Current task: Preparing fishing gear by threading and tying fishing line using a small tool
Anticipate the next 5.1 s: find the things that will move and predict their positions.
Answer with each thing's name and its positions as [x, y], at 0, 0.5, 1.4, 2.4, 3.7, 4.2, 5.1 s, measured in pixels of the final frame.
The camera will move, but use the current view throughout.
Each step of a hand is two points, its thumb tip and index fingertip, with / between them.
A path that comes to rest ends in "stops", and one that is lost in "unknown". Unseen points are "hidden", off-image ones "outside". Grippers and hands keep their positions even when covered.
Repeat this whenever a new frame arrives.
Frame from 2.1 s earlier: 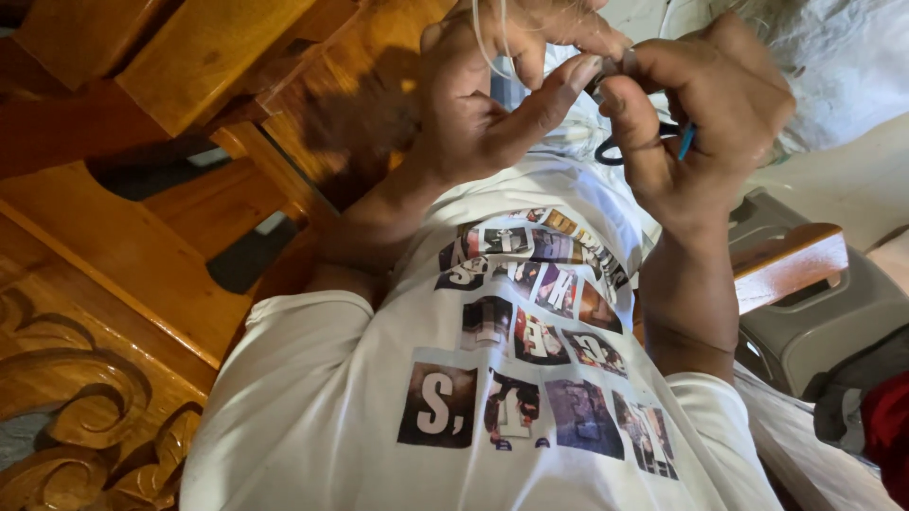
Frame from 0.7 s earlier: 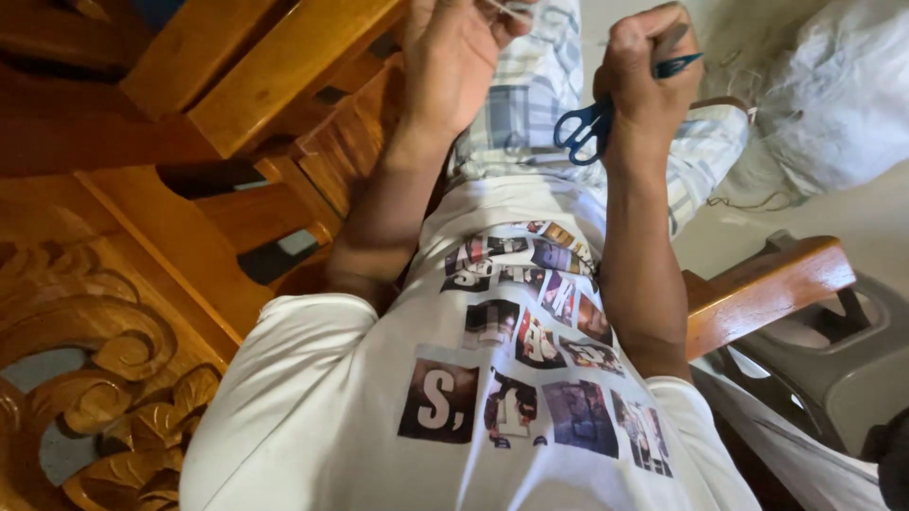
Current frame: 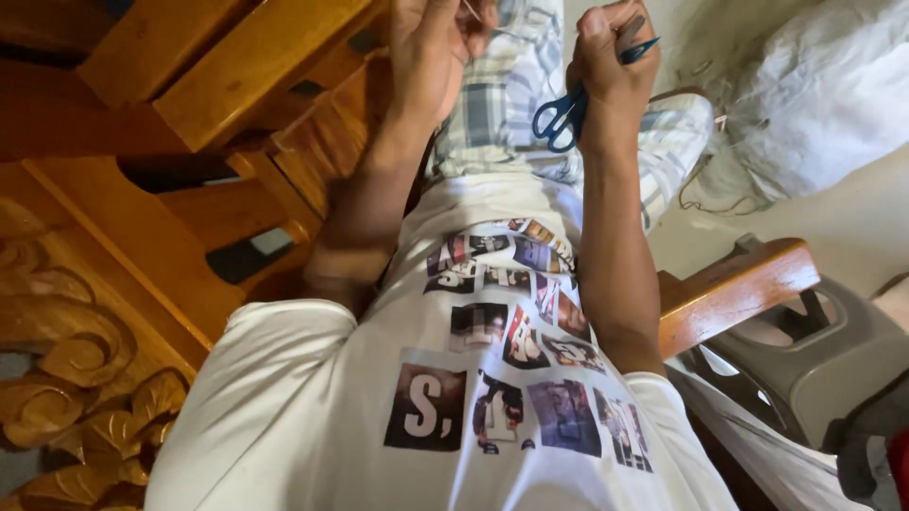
blue-handled scissors: [577, 106] [579, 109] [608, 105] [609, 106] [573, 106] hidden hidden
teal netting needle: [622, 60] [630, 59] [657, 50] [655, 55] hidden hidden hidden
clear fishing line: [474, 13] [481, 31] outside outside outside outside outside
left hand: outside outside/[486, 13] outside outside outside outside outside
right hand: [593, 17]/[596, 42] [604, 20]/[613, 37] [637, 10]/[625, 37] [633, 13]/[626, 40] [557, 18]/[578, 27] [566, 28]/[584, 25] [474, 135]/[473, 130]

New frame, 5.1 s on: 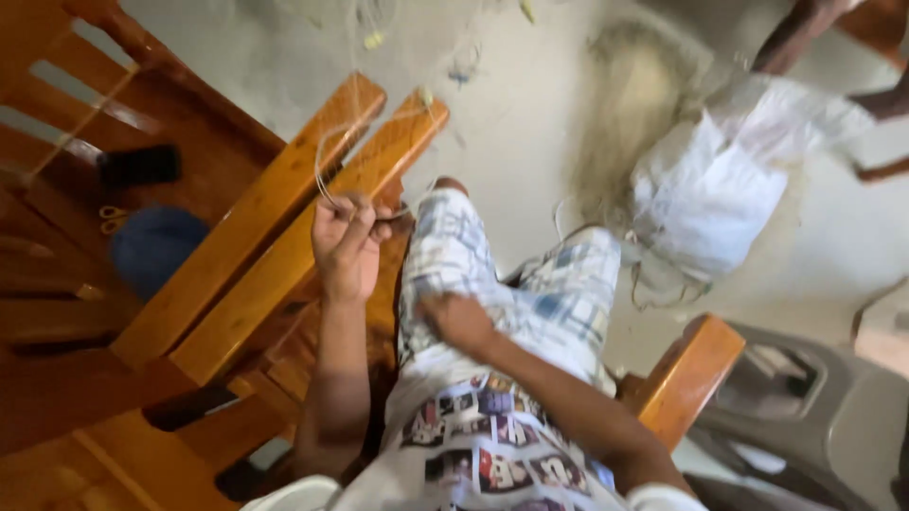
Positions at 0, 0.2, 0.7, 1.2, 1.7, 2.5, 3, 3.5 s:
blue-handled scissors: hidden [419, 346] [457, 327] stops
teal netting needle: hidden hidden [471, 225] [493, 240] [497, 240] [494, 244] [502, 241] [495, 236]
clear fishing line: [327, 192] [369, 194] [417, 221] [412, 219] [409, 234] [418, 234] [417, 226] [412, 232]
left hand: [371, 214]/[347, 211] [411, 220]/[380, 212] [405, 225]/[389, 221] [420, 222]/[408, 214] [435, 236]/[425, 221] [403, 226]/[395, 219] [426, 228]/[410, 206] [430, 236]/[408, 217]
right hand: [426, 313]/[424, 309] [411, 360]/[414, 344] [453, 216]/[442, 210] [468, 232]/[472, 233] [473, 234]/[480, 231] [470, 230]/[476, 235] [477, 228]/[477, 231] [467, 239]/[457, 218]

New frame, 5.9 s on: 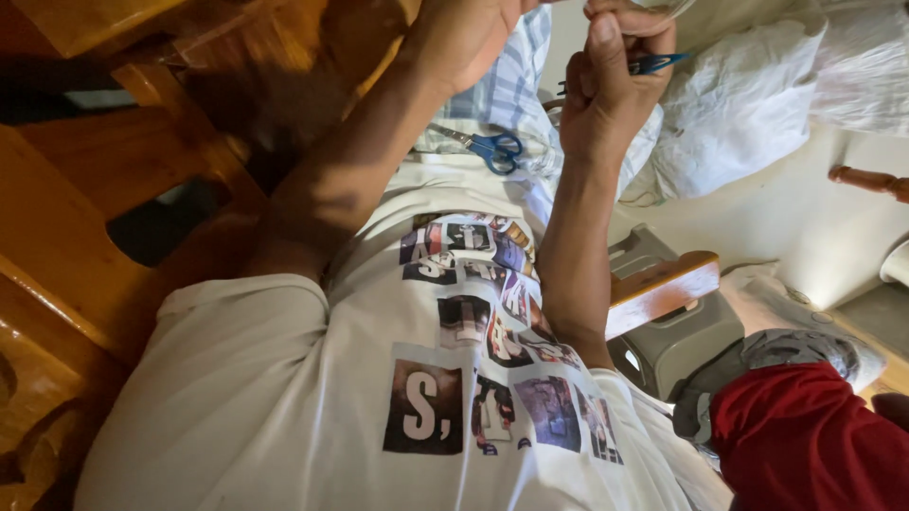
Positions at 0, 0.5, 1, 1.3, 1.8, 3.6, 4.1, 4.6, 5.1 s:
teal netting needle: [632, 68] [609, 83] [622, 85] [640, 92] [666, 89] [697, 80] [698, 94] [699, 108] [652, 148]
clear fishing line: [625, 6] [552, 36] [539, 40] [573, 49] [582, 49] hidden hidden hidden [587, 95]
right hand: [601, 26]/[612, 39] [570, 53]/[588, 63] [572, 61]/[587, 65] [592, 66]/[609, 68] [632, 60]/[622, 82] [722, 83]/[710, 46] [647, 40]/[679, 70] [639, 77]/[630, 92] [587, 125]/[599, 112]

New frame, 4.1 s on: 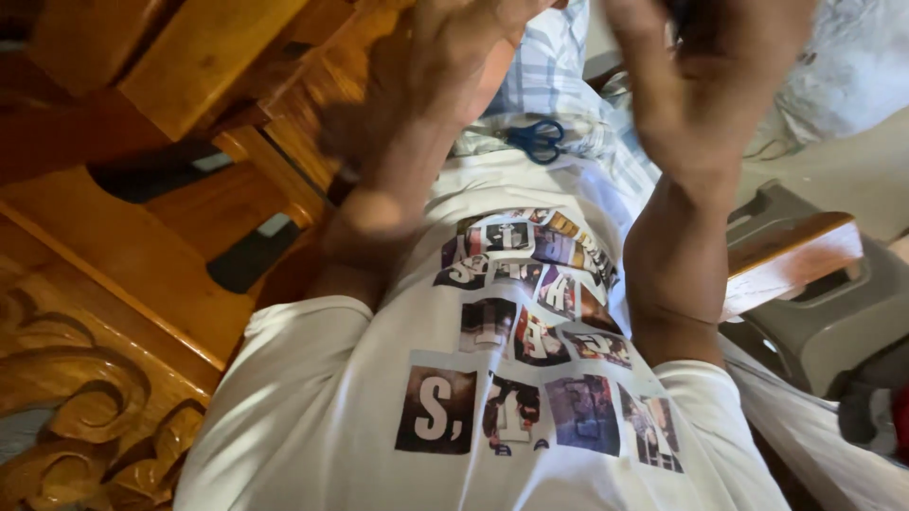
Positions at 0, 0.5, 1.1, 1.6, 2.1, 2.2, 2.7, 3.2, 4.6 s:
teal netting needle: [706, 20] [708, 37] [654, 98] [695, 59] outside [738, 1] [730, 43] [694, 90] [729, 40]
clear fishing line: hidden hidden [566, 56] [576, 70] outside [597, 11] [604, 56] [515, 105] [531, 47]
right hand: outside/[668, 0] [619, 21]/[624, 38] [568, 90]/[593, 69] [626, 35]/[641, 29] outside outside [683, 29]/[685, 31] [645, 73]/[649, 74] [695, 83]/outside

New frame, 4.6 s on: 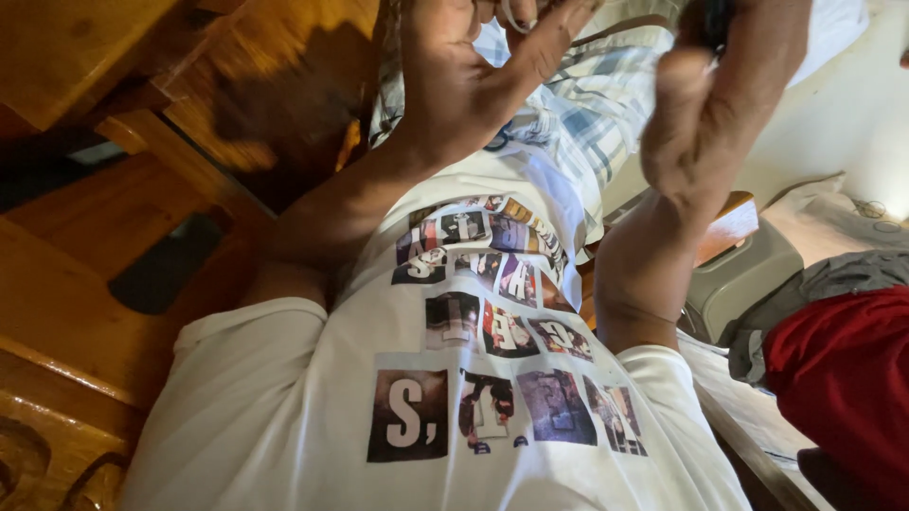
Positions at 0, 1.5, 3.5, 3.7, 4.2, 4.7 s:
teal netting needle: [716, 23] [612, 59] [657, 190] [581, 253] [599, 247] [657, 121]
clear fishing line: [514, 20] [491, 73] [500, 107] [489, 105] [484, 61] [476, 14]
left hand: [579, 2]/[521, 27] [550, 76]/[503, 75] [561, 103]/[522, 138] [561, 109]/[524, 128] [580, 84]/[532, 87] [532, 8]/[504, 31]
right hand: [688, 66]/outside [612, 47]/[617, 53] [641, 184]/[652, 153] [559, 196]/[564, 180] [555, 174]/[552, 143] [626, 56]/[655, 4]

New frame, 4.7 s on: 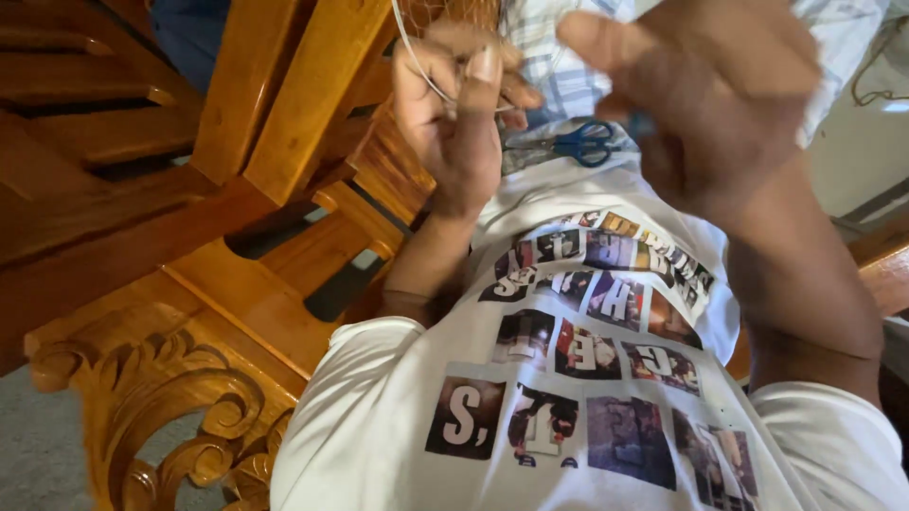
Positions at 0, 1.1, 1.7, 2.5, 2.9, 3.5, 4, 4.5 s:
teal netting needle: [639, 125] [494, 70] [541, 124] [586, 175] [606, 85] [557, 93] [569, 93] [491, 64]
clear fishing line: [433, 85] [421, 59] [366, 86] [401, 79] [451, 94] [459, 85] [469, 71] [449, 45]
left hand: [486, 63]/[476, 85] [494, 81]/[473, 78] [442, 62]/[438, 87] [474, 80]/[454, 103] [510, 111]/[482, 106] [523, 100]/[490, 90] [539, 103]/[510, 88] [520, 98]/[516, 72]
right hand: [595, 71]/[585, 25] [489, 111]/[486, 34] [520, 172]/[563, 132] [554, 126]/[514, 114] [596, 77]/[580, 21] [558, 87]/[579, 87] [562, 91]/[572, 82] [486, 55]/[499, 39]

